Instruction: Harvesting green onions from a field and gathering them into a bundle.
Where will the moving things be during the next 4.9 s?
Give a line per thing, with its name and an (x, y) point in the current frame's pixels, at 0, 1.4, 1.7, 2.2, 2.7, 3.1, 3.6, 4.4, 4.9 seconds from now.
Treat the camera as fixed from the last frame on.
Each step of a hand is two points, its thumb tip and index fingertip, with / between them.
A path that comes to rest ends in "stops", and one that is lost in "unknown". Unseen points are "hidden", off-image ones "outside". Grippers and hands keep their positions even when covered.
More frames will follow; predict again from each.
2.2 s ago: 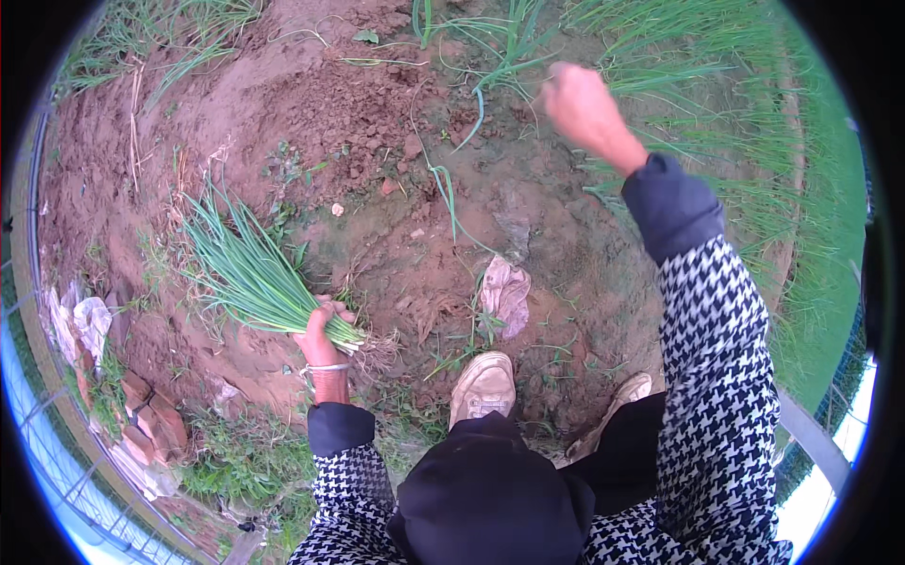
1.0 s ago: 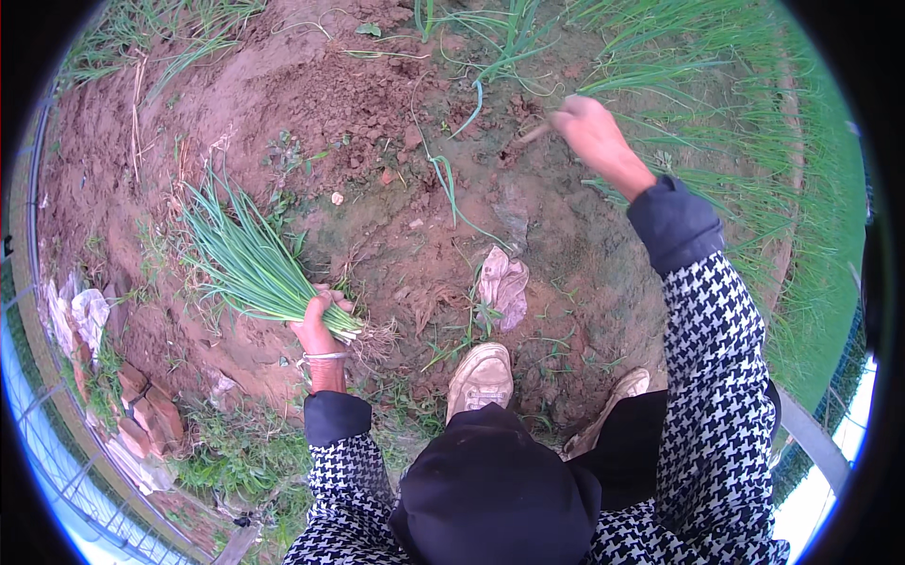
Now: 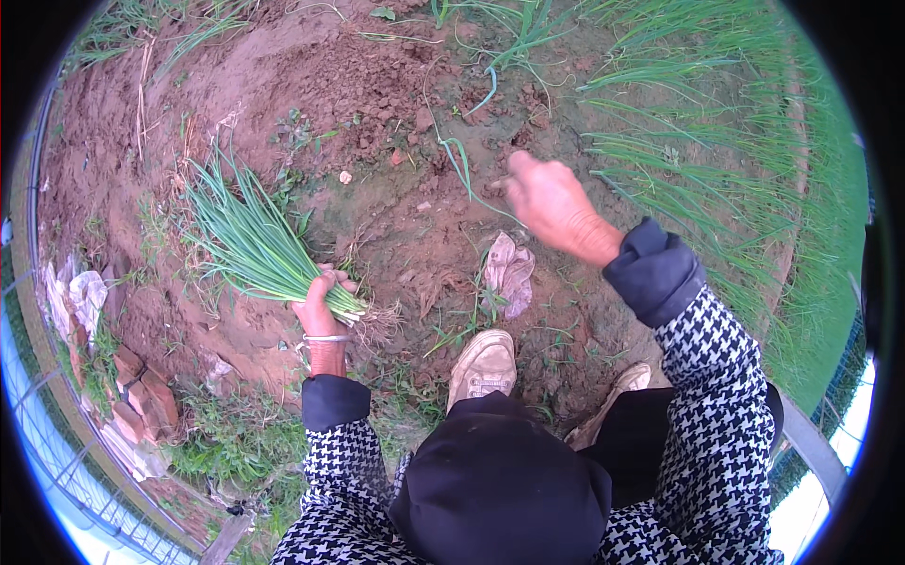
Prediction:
large bundle of green onions: (263, 251) (308, 187) (314, 192) (299, 201) (212, 225) (236, 200) stops
curved wooden stick: (501, 184) (511, 236) (517, 236) (528, 237) (539, 237) (539, 237) hidden hidden hidden
small clump of green onions: hidden hidden hidden (357, 182) outside outside outside (418, 11) outside
left hand: (326, 277)/(324, 268) (390, 225)/(377, 196) (414, 225)/(393, 192) (411, 232)/(387, 202) (303, 220)/(280, 204) (302, 205)/(291, 199) (301, 211)/(290, 206) stops
right hand: (519, 188)/(526, 179) (529, 253)/(539, 252) (475, 261)/(475, 244) (454, 243)/(456, 231) (489, 15)/(488, 4) (420, 36)/(427, 26) (418, 65)/(423, 46) (426, 73)/(424, 65) (354, 197)/(351, 187)

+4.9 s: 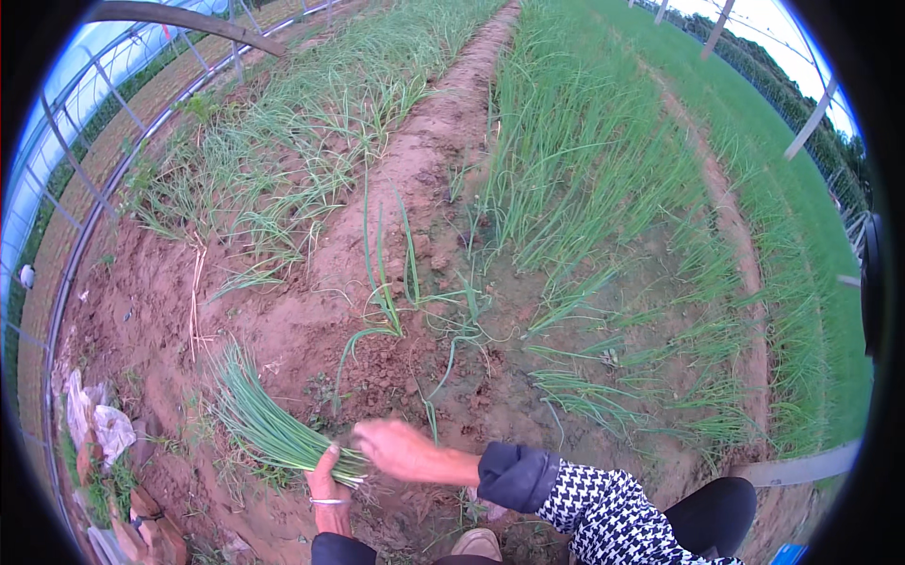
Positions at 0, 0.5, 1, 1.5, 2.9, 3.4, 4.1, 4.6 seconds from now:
large bundle of green onions: (276, 427) (309, 423) (305, 440) (304, 444) (273, 464) (277, 456) (287, 453) (306, 466)
small clump of green onions: hidden (366, 433) (354, 429) (354, 456) (354, 315) (383, 317) (366, 331) (366, 331)
left hand: (333, 449)/(324, 441) (366, 451)/(350, 427) (370, 457)/(355, 441) (373, 464)/(350, 442) (349, 485)/(332, 475) (350, 475)/(337, 465) (365, 470)/(343, 458) (345, 480)/(342, 447)
right hand: (367, 441)/(365, 434) (402, 450)/(398, 452) (416, 458)/(409, 465) (414, 474)/(410, 471) (389, 354)/(386, 342) (402, 366)/(401, 354) (403, 484)/(404, 480) (424, 450)/(422, 446)

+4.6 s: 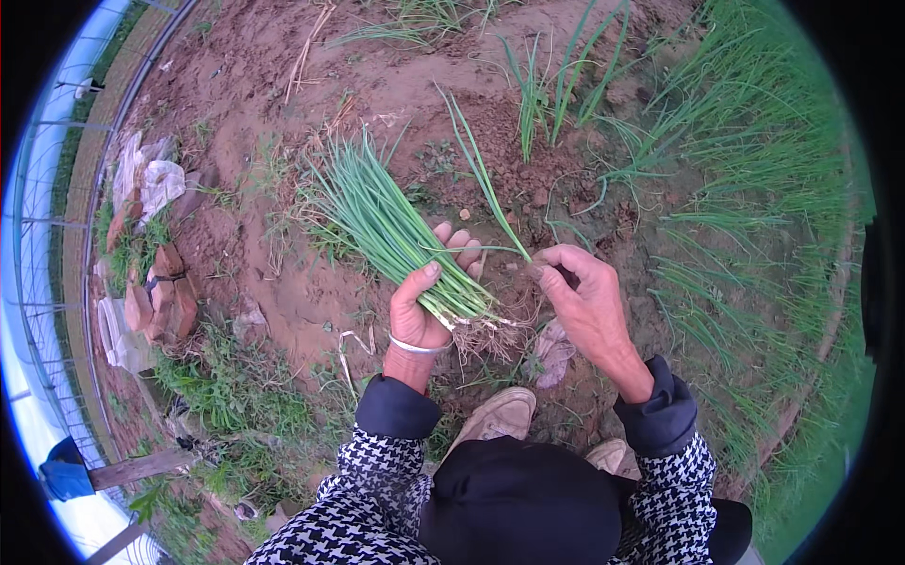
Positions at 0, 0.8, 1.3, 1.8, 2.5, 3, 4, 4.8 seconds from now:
large bundle of green onions: (390, 233) (361, 241) (362, 244) (372, 241) (373, 236) (359, 242) (416, 261) (374, 253)
small clump of green onions: (484, 184) (420, 228) (492, 111) (482, 142) (475, 143) (479, 140) (485, 153) (485, 153)
small clump of green onions: hidden hidden hidden hidden hidden hidden (485, 291) (717, 206)
left hand: (435, 266)/(444, 226) (426, 289)/(424, 243) (431, 283)/(424, 258) (444, 285)/(436, 260) (444, 281)/(439, 255) (437, 283)/(431, 256) (485, 309)/(470, 269) (451, 305)/(431, 267)
right hand: (548, 269)/(545, 263) (472, 315)/(478, 305) (510, 189)/(515, 180) (507, 188)/(511, 182) (500, 200)/(504, 186) (506, 200)/(506, 187) (526, 319)/(518, 309) (655, 247)/(659, 238)

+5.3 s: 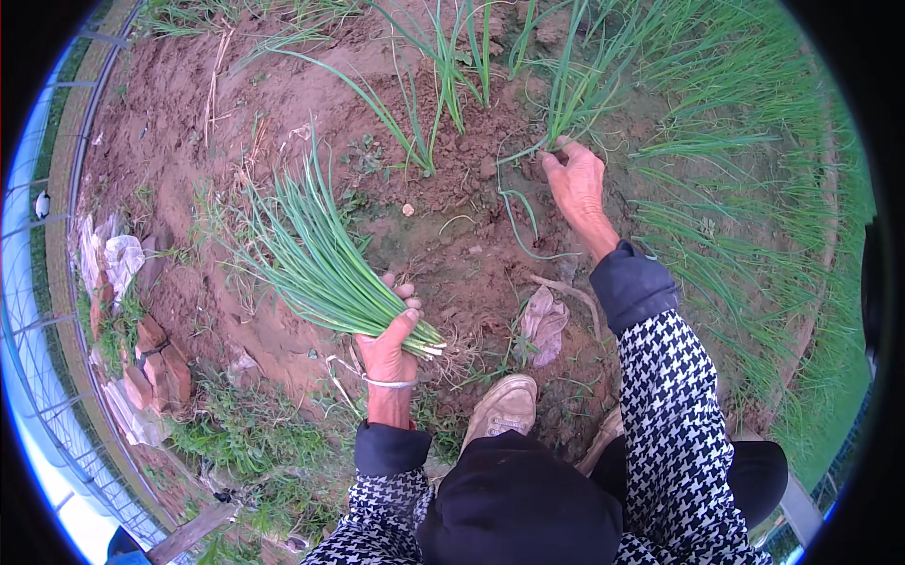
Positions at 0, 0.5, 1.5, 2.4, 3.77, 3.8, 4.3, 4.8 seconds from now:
large bundle of green onions: (332, 271) (341, 261) (342, 272) (353, 278) (328, 282) (326, 283) (335, 277) (345, 275)
small clump of green onions: (568, 96) (573, 94) (566, 103) (561, 113) stops
small clump of green onions: hidden hidden hidden (419, 313) (547, 164) (535, 184) (512, 185) (495, 222)
left hand: (414, 312)/(385, 277) (409, 313)/(381, 279) (424, 306)/(408, 266) (440, 321)/(422, 275) (414, 310)/(393, 286) (414, 310)/(393, 286) (419, 307)/(399, 284) (424, 305)/(406, 278)
right hand: (549, 155)/(551, 143) (526, 160)/(524, 141) (547, 162)/(549, 147) (490, 326)/(489, 312) (511, 209)/(514, 194) (510, 210)/(512, 196) (512, 223)/(514, 209) (510, 228)/(524, 205)

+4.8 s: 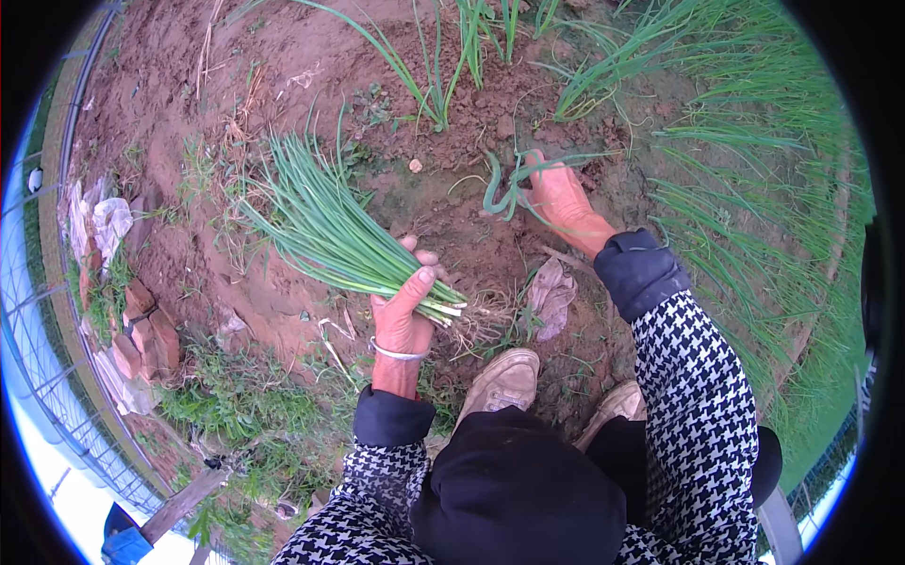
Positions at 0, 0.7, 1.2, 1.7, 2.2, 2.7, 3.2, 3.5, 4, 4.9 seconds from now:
large bundle of green onions: (344, 236) (365, 244) (380, 237) (383, 237) (376, 235) (356, 243) (346, 243) (337, 238) (332, 238) (335, 229)
small clump of green onions: hidden hidden (466, 263) (466, 254) (460, 260) (439, 273) (452, 262) (767, 138) (714, 127) (652, 90)
left hand: (430, 272)/(410, 240) (434, 278)/(421, 224) (463, 280)/(435, 234) (478, 292)/(455, 252) (458, 278)/(440, 249) (438, 278)/(411, 250) (437, 280)/(414, 249) (425, 270)/(401, 245) (421, 269)/(397, 248) (418, 264)/(396, 244)
right hand: (523, 193)/(539, 171) (498, 279)/(504, 270) (507, 280)/(505, 279) (507, 284)/(505, 289) (511, 288)/(503, 287) (482, 307)/(482, 294) (511, 302)/(505, 291) (684, 193)/(687, 174) (635, 145)/(638, 141) (614, 133)/(616, 127)

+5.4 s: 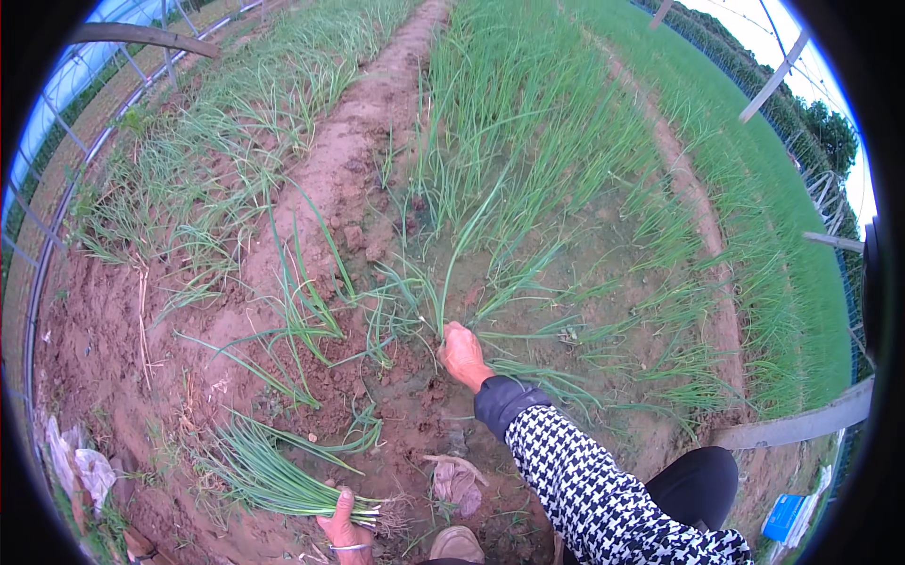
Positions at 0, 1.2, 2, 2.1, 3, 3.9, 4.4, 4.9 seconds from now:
large bundle of green onions: (279, 480) (300, 469) (310, 479) (308, 479) (289, 485) (296, 483) (302, 495) (310, 492)
small clump of green onions: hidden (320, 474) (317, 492) (319, 488) (425, 382) (418, 403) (387, 440) (387, 440)
left hand: (349, 493)/(330, 483) (365, 497)/(343, 463) (370, 493)/(353, 471) (371, 493)/(354, 473) (355, 493)/(339, 483) (352, 493)/(342, 479) (352, 496)/(345, 481) (368, 501)/(351, 484)
right hand: (445, 349)/(444, 338) (399, 470)/(390, 461) (408, 490)/(409, 484) (409, 490)/(409, 486) (445, 376)/(447, 368) (440, 387)/(441, 377) (451, 422)/(453, 414) (411, 499)/(410, 494)

